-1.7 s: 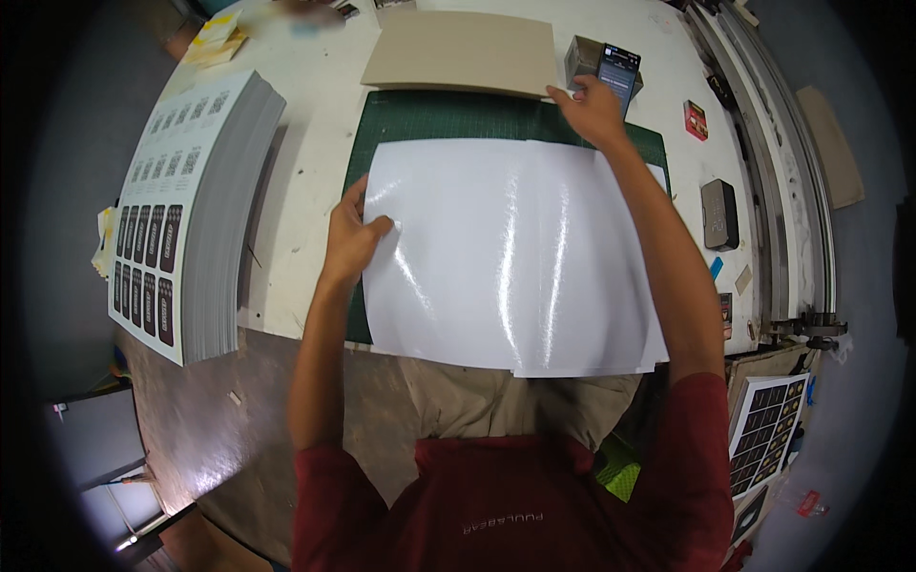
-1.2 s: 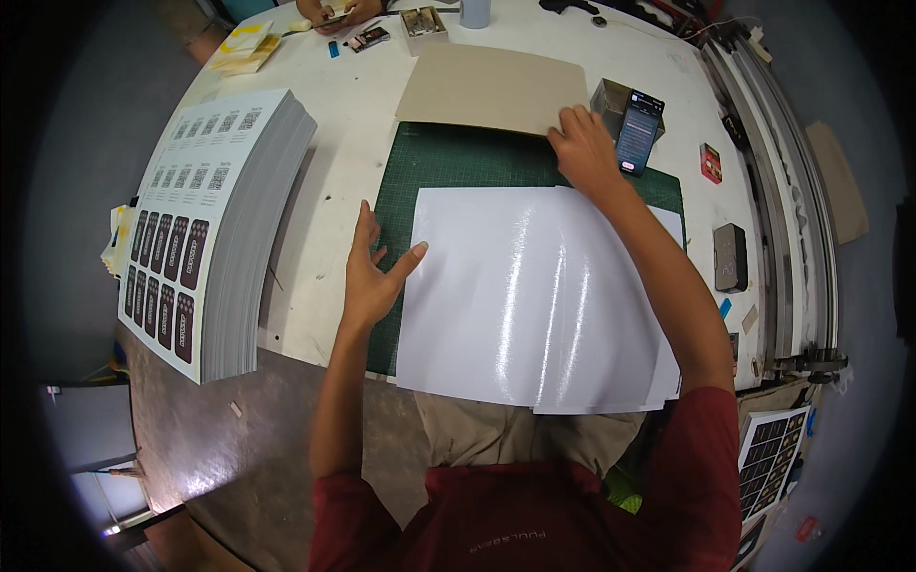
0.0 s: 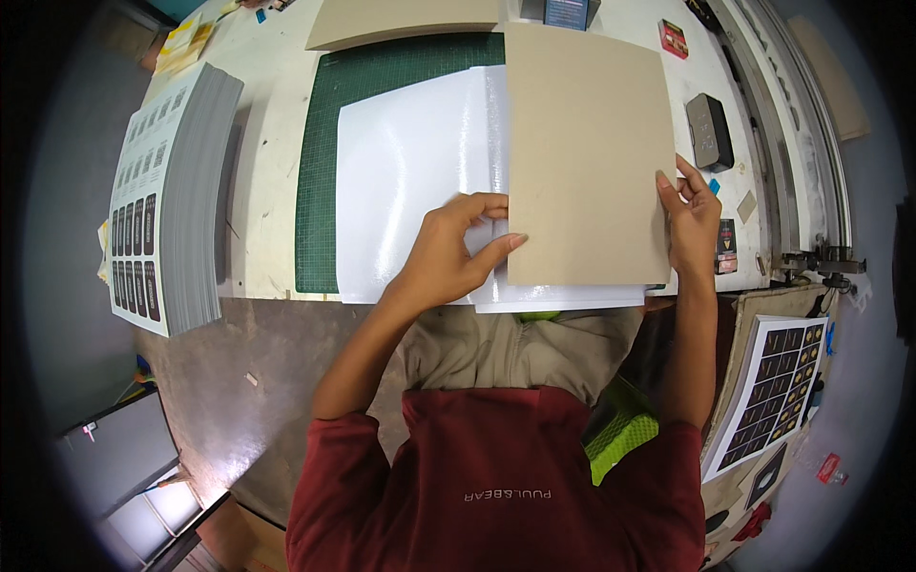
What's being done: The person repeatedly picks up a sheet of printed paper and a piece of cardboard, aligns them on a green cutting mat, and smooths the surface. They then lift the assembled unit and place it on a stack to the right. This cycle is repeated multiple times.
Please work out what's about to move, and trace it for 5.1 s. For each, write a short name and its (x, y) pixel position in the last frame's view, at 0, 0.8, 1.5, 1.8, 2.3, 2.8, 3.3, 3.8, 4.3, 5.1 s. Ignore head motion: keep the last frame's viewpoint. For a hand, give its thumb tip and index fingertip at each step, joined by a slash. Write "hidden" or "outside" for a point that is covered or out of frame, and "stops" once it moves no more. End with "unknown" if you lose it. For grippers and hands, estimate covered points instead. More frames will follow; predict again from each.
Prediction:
glossy printed sheet: (444, 172) (444, 172) (444, 172) (444, 172) (444, 172) (446, 190) (571, 181) (571, 176) (582, 171) (592, 213)
glossy printed sheet: (770, 392) (770, 392) (770, 392) (770, 392) (770, 392) (770, 392) (770, 392) (770, 392) (770, 392) (744, 387)
tan cardboard sheet: (590, 157) (574, 178) (573, 180) (572, 181) (564, 178) (565, 177) hidden hidden hidden hidden
left hand: (518, 241)/(511, 203) (511, 270)/(495, 219) (513, 268)/(499, 215) (510, 270)/(502, 220) (512, 269)/(503, 218) (410, 301)/(358, 270) (559, 245)/(506, 147) (581, 221)/(573, 135) (649, 294)/(650, 234) (589, 113)/(575, 65)
right hand: (658, 176)/(666, 156) (641, 192)/(652, 171) (639, 190)/(650, 169) (639, 193)/(652, 172) (590, 225)/(599, 199) (577, 236)/(585, 208) (736, 223)/(737, 200) (583, 288)/(595, 245) (600, 296)/(613, 272) (766, 428)/(755, 448)

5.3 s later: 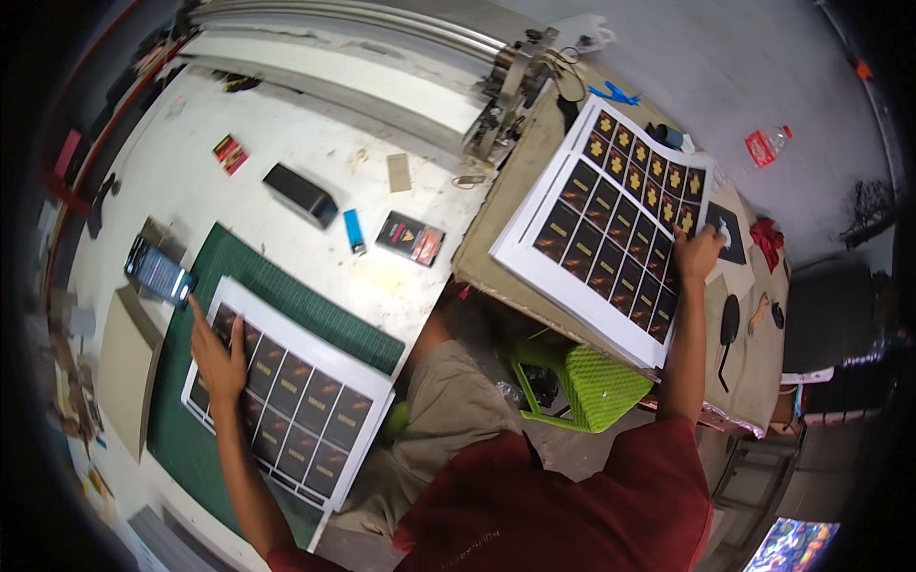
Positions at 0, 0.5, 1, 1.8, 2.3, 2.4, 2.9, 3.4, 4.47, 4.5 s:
glossy printed sheet: (618, 226) (684, 16) outside (240, 122) (95, 439) (125, 467) (238, 481) (221, 512) stops
tan cardboard sheet: (126, 369) (126, 369) (126, 369) (126, 369) (126, 369) (126, 369) (126, 369) (129, 380) (266, 383) (266, 384)
left hand: (236, 320)/(190, 295) (264, 251)/(233, 196) (401, 83)/(382, 86) (184, 232)/(190, 224) unknown
right hand: (679, 226)/(702, 231) (746, 46)/(739, 47) outside (415, 111)/(389, 82) unknown

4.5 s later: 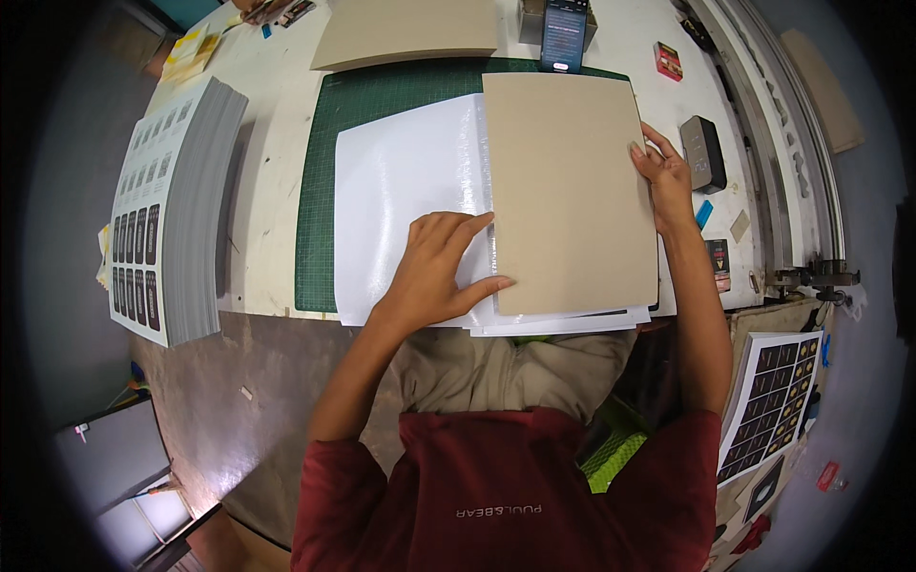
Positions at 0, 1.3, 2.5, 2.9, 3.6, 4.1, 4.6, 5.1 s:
glossy printed sheet: (429, 193) (429, 193) (441, 217) (569, 214) (555, 216) (569, 206) (573, 229) (573, 229)
glossy printed sheet: (770, 400) (770, 400) (770, 400) (770, 400) (770, 400) (770, 400) (733, 406) (730, 407)
left hand: (505, 281)/(490, 215) (507, 291)/(500, 232) (362, 309)/(271, 351) (548, 245)/(499, 167) (628, 158)/(601, 97) (623, 277)/(633, 204) (580, 136)/(559, 97) (566, 135)/(551, 95)
right hand: (629, 148)/(635, 127) (624, 155)/(633, 134) (576, 260)/(580, 234) (705, 237)/(701, 214) (584, 315)/(593, 275) (716, 376)/(730, 362) (758, 448)/(748, 472) (752, 453)/(751, 473)

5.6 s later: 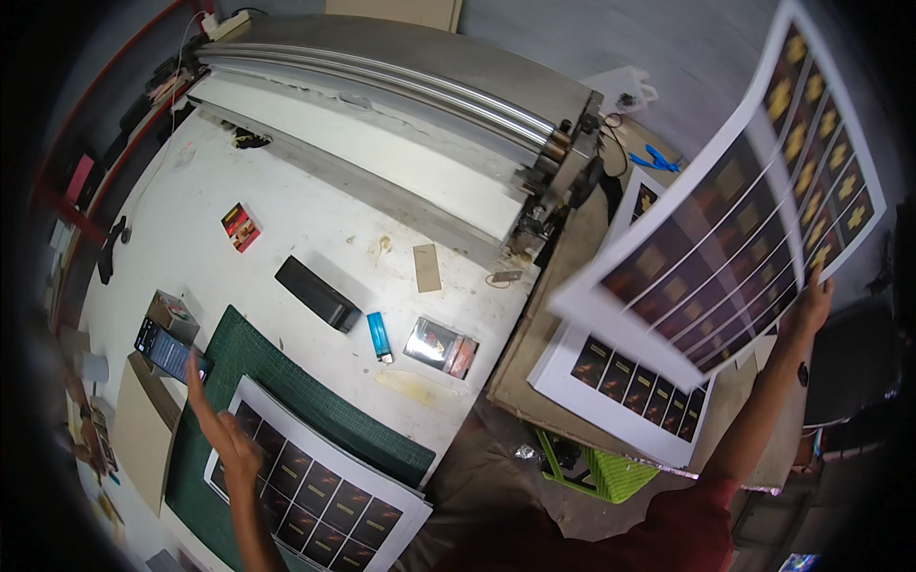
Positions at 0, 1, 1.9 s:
glossy printed sheet: (744, 229) (427, 90) (127, 452)
left hand: (224, 409)/(194, 361) (390, 148)/(395, 159) unknown
right hand: (818, 265)/(818, 261) (535, 59)/(568, 74) (174, 500)/(121, 458)

